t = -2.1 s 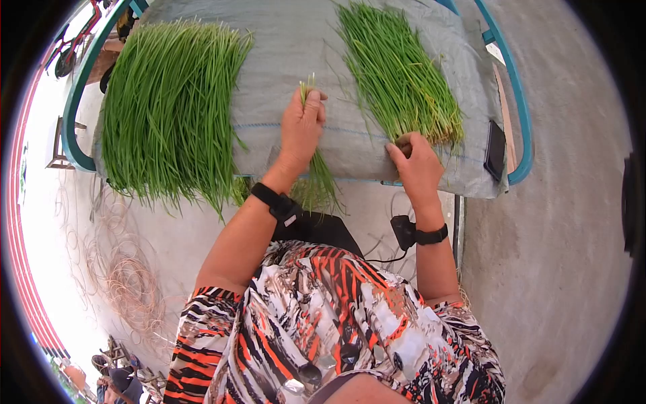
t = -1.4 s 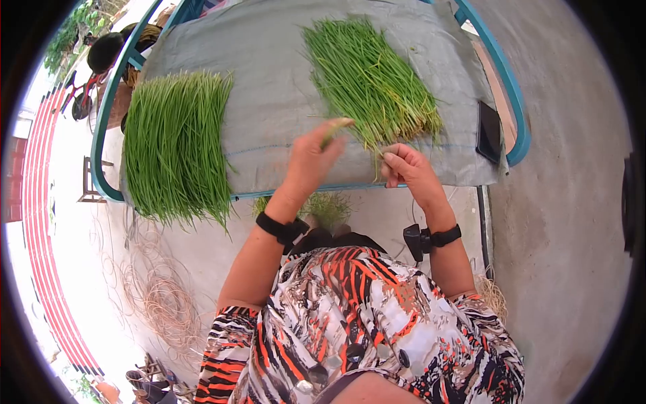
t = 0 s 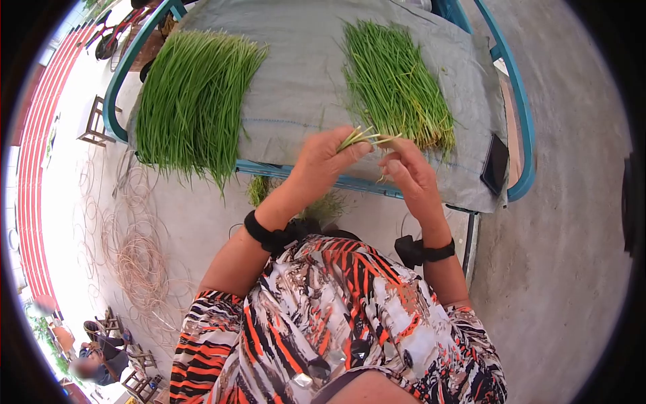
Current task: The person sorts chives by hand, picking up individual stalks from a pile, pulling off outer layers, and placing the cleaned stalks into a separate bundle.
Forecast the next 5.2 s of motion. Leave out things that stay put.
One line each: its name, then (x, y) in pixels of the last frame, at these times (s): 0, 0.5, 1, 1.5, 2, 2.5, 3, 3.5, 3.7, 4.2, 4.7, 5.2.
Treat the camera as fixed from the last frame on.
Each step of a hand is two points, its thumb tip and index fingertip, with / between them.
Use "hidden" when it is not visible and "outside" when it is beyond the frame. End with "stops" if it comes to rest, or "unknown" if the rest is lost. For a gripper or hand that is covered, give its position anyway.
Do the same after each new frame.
small bunch of chives: (338, 149) (312, 174) (299, 184) (274, 154) (282, 148) (281, 141) (285, 143) (286, 141) (285, 138) (286, 141) (285, 134) (281, 135)
single chive stalk: (382, 143) (351, 186) (332, 191) (306, 147) (302, 133) (303, 124) (317, 140) (314, 133) (309, 127) (313, 134) (315, 122) (312, 118)
left hand: (365, 147)/(365, 149) (340, 149)/(350, 145) (318, 143)/(333, 156) (251, 104)/(262, 104) (260, 98)/(270, 99) (259, 88)/(271, 89) (271, 89)/(282, 91) (274, 86)/(285, 88) (274, 84)/(286, 86) (274, 87)/(284, 87) (263, 84)/(274, 82) (256, 86)/(266, 84)
right hand: (392, 159)/(381, 145) (357, 157)/(348, 164) (333, 155)/(317, 161) (354, 179)/(354, 192) (376, 196)/(375, 208) (390, 187)/(390, 188) (351, 177)/(343, 173) (336, 178)/(341, 156) (335, 181)/(335, 164) (332, 181)/(329, 177) (319, 196)/(320, 187) (317, 188)/(318, 179)

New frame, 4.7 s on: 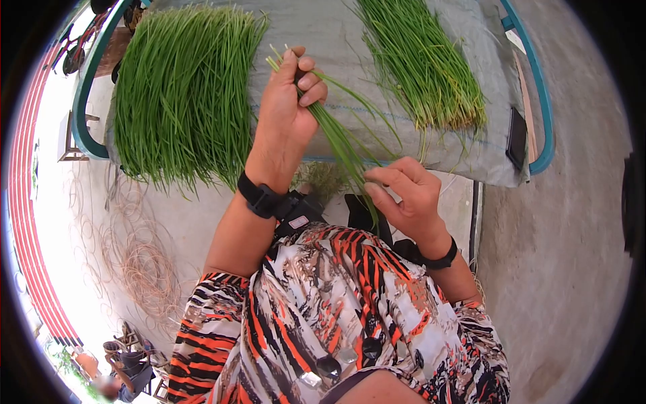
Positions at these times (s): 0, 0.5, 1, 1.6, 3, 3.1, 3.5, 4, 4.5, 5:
small bunch of chives: (319, 113) (313, 114) (317, 116) hidden hidden (318, 134) (320, 132) (326, 130) stops
single chive stalk: (356, 97) (351, 92) (353, 95) hidden hidden (363, 116) (364, 116) (371, 116) stops
right hand: (372, 186)/(374, 177) (368, 177)/(368, 166) (367, 159)/(356, 161) (354, 161)/(344, 162) (364, 176)/(368, 164) (364, 179)/(368, 165) (367, 178)/(371, 164) (373, 174)/(376, 160) (381, 183)/(379, 164) (376, 188)/(365, 156)

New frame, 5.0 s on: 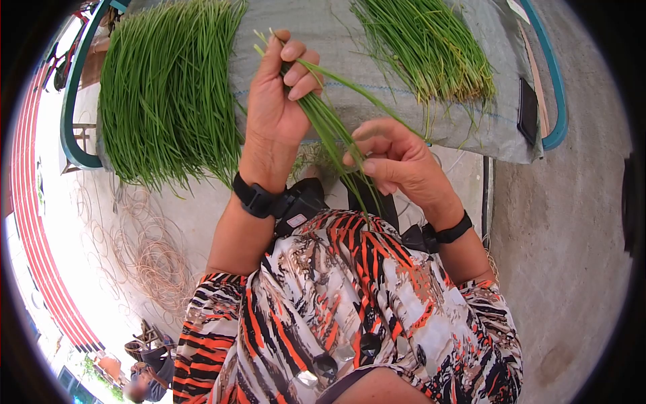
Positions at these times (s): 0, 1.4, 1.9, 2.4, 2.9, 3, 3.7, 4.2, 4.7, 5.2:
small bunch of chives: (314, 109) (316, 113) (323, 117) (329, 120) (334, 108) (341, 110) (310, 79) (348, 98) (359, 95) (351, 99)
single chive stalk: (359, 90) (357, 94) (360, 97) (370, 102) (381, 85) (386, 87) hidden hidden hidden hidden
left hand: (268, 39)/(282, 35) (271, 43)/(287, 38) (279, 44)/(295, 40) (298, 44)/(312, 44) (310, 31)/(329, 32) (326, 33)/(346, 34) (260, 21)/(277, 15) (377, 46)/(379, 51) (404, 66)/(407, 61) (390, 64)/(387, 59)
right hand: (367, 166)/(354, 131) (375, 171)/(364, 139) (379, 167)/(368, 164) (381, 177)/(372, 178) (423, 183)/(424, 169) (429, 155)/(443, 126) (436, 172)/(434, 189) (431, 109)/(437, 101) (448, 90)/(446, 96) (450, 95)/(460, 89)

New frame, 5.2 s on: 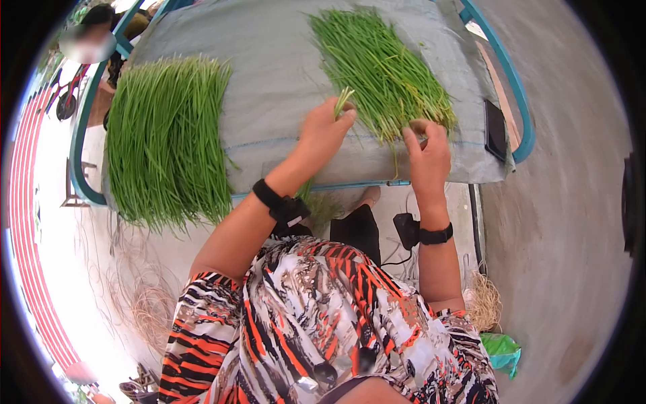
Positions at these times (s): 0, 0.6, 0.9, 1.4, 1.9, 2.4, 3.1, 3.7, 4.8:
small bunch of chives: (321, 146) (315, 160) (314, 163) (316, 165) (319, 155) (335, 159) (346, 134) (275, 116) (298, 145)
single chive stalk: hidden (362, 117) (345, 104) (339, 101) (341, 104) (343, 106) (346, 92) (317, 99) hidden
left hand: (352, 113)/(350, 107) (349, 114)/(356, 110) (358, 130)/(364, 121) (360, 131)/(359, 131) (358, 129)/(360, 130) (367, 144)/(373, 128) (369, 119)/(374, 116) (247, 62)/(256, 61) (278, 81)/(287, 84)
right hand: (406, 133)/(415, 126) (387, 138)/(390, 135) (373, 138)/(374, 136) (375, 135)/(375, 132) (396, 142)/(393, 146) (380, 144)/(378, 144) (366, 141)/(374, 105) (365, 138)/(360, 145) (403, 166)/(407, 164)

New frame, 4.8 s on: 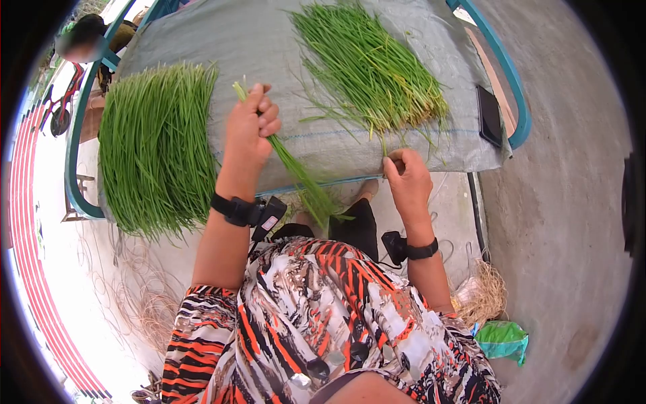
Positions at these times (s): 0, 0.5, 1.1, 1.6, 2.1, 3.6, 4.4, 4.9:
small bunch of chives: (280, 147) (289, 158) (290, 158) (291, 159) (318, 157) (298, 149) stops
left hand: (254, 85)/(265, 87) (290, 100)/(295, 105) (285, 102)/(293, 107) (289, 102)/(297, 108) (341, 141)/(345, 125) (310, 97)/(321, 105) (283, 95)/(293, 101) (285, 96)/(295, 101)
right hand: (390, 161)/(395, 159) (419, 147)/(421, 149) (385, 161)/(389, 158) (366, 147)/(371, 143) (365, 146)/(366, 146) (350, 150)/(343, 151) (380, 134)/(382, 129) (382, 107)/(379, 108)

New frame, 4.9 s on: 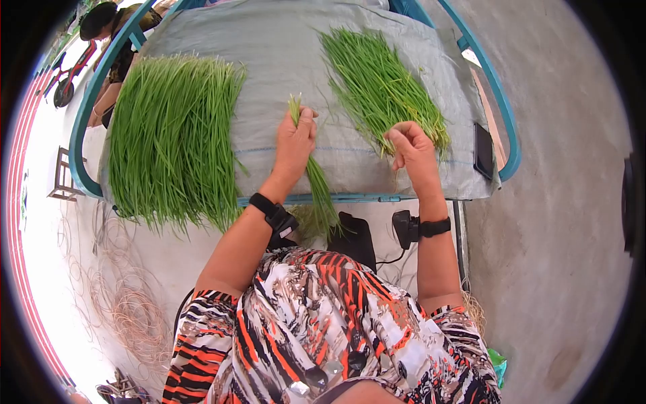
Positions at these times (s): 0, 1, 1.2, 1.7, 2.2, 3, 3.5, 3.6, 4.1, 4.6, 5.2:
small bunch of chives: (310, 162) (336, 171) (315, 160) (289, 169) (316, 160) (275, 185) (292, 176) (295, 173) (301, 165) (309, 155) (305, 151)
single chive stalk: (367, 123) (363, 137) (359, 141) (341, 132) (354, 138) (298, 166) (327, 160) (329, 156) hidden hidden hidden
left hand: (308, 110)/(315, 117) (351, 165)/(359, 156) (330, 145)/(333, 139) (289, 119)/(304, 119) (340, 146)/(345, 133) (271, 133)/(286, 131) (267, 117)/(282, 115) (271, 115)/(285, 113) (270, 110)/(281, 106) (286, 106)/(300, 105) (282, 101)/(290, 98)
right hand: (392, 134)/(389, 134) (374, 156)/(374, 153) (383, 151)/(381, 147) (354, 143)/(361, 139) (365, 154)/(366, 147) (365, 138)/(366, 130) (359, 112)/(362, 109) (362, 113)/(366, 111) (374, 180)/(375, 181) (313, 185)/(322, 186) (381, 147)/(366, 134)

